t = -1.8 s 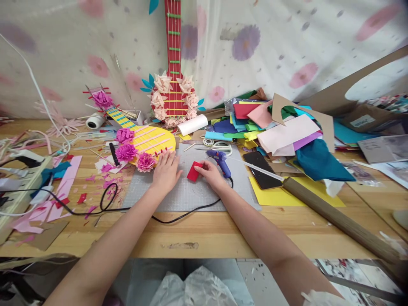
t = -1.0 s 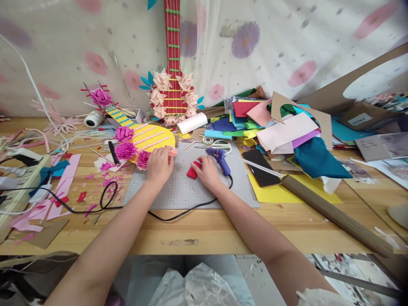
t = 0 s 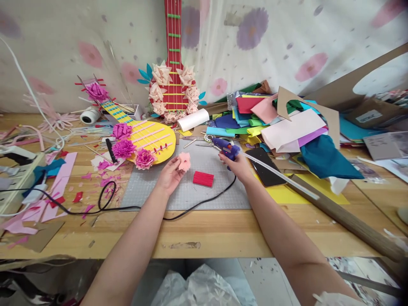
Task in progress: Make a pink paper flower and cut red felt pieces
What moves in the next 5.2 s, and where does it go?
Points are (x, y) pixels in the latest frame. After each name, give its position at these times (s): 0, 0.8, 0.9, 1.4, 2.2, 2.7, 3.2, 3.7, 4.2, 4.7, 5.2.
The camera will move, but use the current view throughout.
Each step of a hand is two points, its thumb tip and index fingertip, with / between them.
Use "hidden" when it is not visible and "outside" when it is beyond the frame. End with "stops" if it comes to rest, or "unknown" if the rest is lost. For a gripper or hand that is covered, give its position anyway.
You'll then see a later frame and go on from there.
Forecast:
blue hot glue gun: (228, 149) (215, 161) stops
right hand: (219, 156)/(220, 158) (208, 169)/(209, 168) (208, 169)/(209, 168) (208, 168)/(210, 168) (208, 169)/(208, 167) stops

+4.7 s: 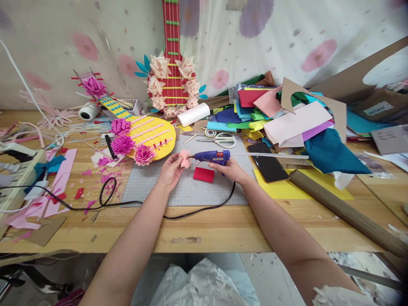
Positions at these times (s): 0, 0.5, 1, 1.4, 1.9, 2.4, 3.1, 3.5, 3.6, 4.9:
light pink paper flower: (185, 159) (185, 158) (185, 158) (184, 158) (183, 157) (173, 149) (170, 151) (165, 148) stops
blue hot glue gun: (215, 156) (215, 157) (215, 156) (214, 158) (214, 156) (223, 147) (217, 149) stops
left hand: (184, 157)/(180, 155) (184, 156)/(181, 154) (183, 156)/(180, 154) (182, 156)/(180, 153) (180, 156)/(179, 152) (170, 147)/(167, 143) (171, 156)/(173, 154) (164, 154)/(163, 146) (164, 154)/(162, 145) (146, 144)/(148, 138)
right hand: (207, 164)/(207, 160) (207, 165)/(206, 161) (207, 165)/(210, 166) (207, 166)/(209, 166) (207, 163)/(210, 165) (216, 152)/(218, 155) (197, 168)/(204, 161) (161, 145)/(170, 137) (160, 146)/(169, 137) (170, 145)/(176, 138)

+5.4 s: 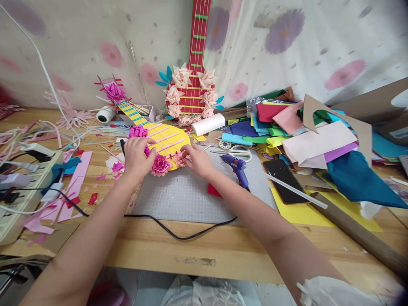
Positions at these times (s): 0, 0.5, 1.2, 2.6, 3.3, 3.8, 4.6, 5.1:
blue hot glue gun: (237, 166) (237, 166) (237, 166) (237, 166) (237, 166) (237, 166) (243, 162) (204, 160)
folded red felt piece: (214, 190) (214, 190) (214, 190) (214, 190) (210, 181) (206, 184) (218, 198) (218, 198)
left hand: (154, 148)/(155, 145) (153, 147)/(154, 144) (154, 148)/(156, 143) (187, 165)/(194, 151) (208, 184)/(210, 174) (205, 174)/(202, 173) (219, 176)/(211, 160) (206, 169)/(200, 163)
right hand: (186, 159)/(180, 153) (186, 158)/(180, 152) (190, 155)/(186, 147) (228, 179)/(226, 180) (219, 189)/(216, 175) (213, 183)/(207, 180) (232, 161)/(231, 164) (196, 170)/(200, 159)

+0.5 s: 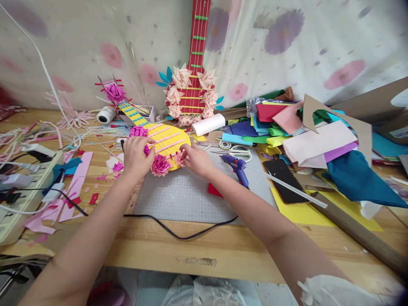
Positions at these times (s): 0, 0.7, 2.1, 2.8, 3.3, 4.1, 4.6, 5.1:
blue hot glue gun: (237, 166) (237, 166) (237, 166) (237, 166) (237, 166) (242, 161) (202, 158) (86, 161)
folded red felt piece: (214, 190) (214, 190) (214, 190) (209, 180) (205, 182) (212, 187) stops
left hand: (153, 147)/(155, 144) (155, 148)/(156, 143) (187, 165)/(194, 151) (209, 184)/(211, 174) (205, 174)/(202, 173) (219, 176)/(211, 160) (206, 169)/(200, 163) (103, 170)/(90, 173)
right hand: (186, 158)/(180, 152) (190, 155)/(186, 147) (229, 179)/(226, 180) (219, 189)/(216, 175) (214, 183)/(208, 179) (232, 161)/(231, 164) (197, 170)/(201, 159) (218, 171)/(220, 166)

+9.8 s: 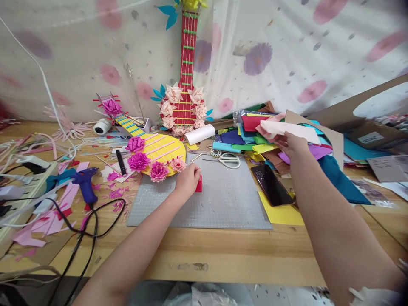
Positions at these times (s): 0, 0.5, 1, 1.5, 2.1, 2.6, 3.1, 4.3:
folded red felt piece: (199, 184) (203, 181) (210, 174) (206, 175) (202, 178) (201, 178) (200, 177) (204, 181)
white-handled scissors: (225, 160) (225, 160) (225, 160) (225, 160) (225, 160) (224, 161) (230, 180) (223, 187)
left hand: (201, 171)/(199, 174) (204, 187)/(204, 176) (207, 181)/(204, 170) (205, 178)/(202, 177) (203, 179)/(197, 177) (202, 175)/(197, 172) (204, 179)/(200, 174) (208, 185)/(203, 178)
right hand: (281, 132)/(286, 131) (234, 155)/(239, 153) (210, 177)/(206, 168) (202, 182)/(206, 173) (213, 176)/(212, 171) (231, 165)/(229, 161) (224, 187)/(228, 182) (219, 197)/(223, 198)

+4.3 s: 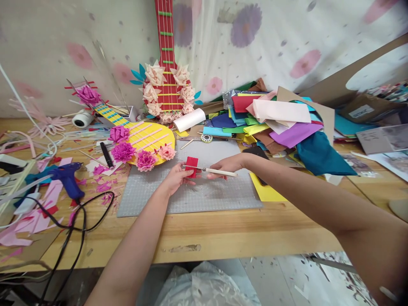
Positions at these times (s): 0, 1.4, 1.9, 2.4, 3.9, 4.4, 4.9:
folded red felt piece: (191, 167) (190, 167) (191, 166) (191, 166) (196, 168) (198, 169) (198, 173)
left hand: (197, 170)/(192, 164) (195, 170)/(190, 164) (195, 168)/(194, 166) (195, 170)/(196, 169) (198, 172)/(201, 173) stops
right hand: (207, 181)/(213, 182) (207, 183)/(214, 181) (213, 179)/(217, 178) (209, 179)/(214, 178) (215, 182)/(219, 181) stops

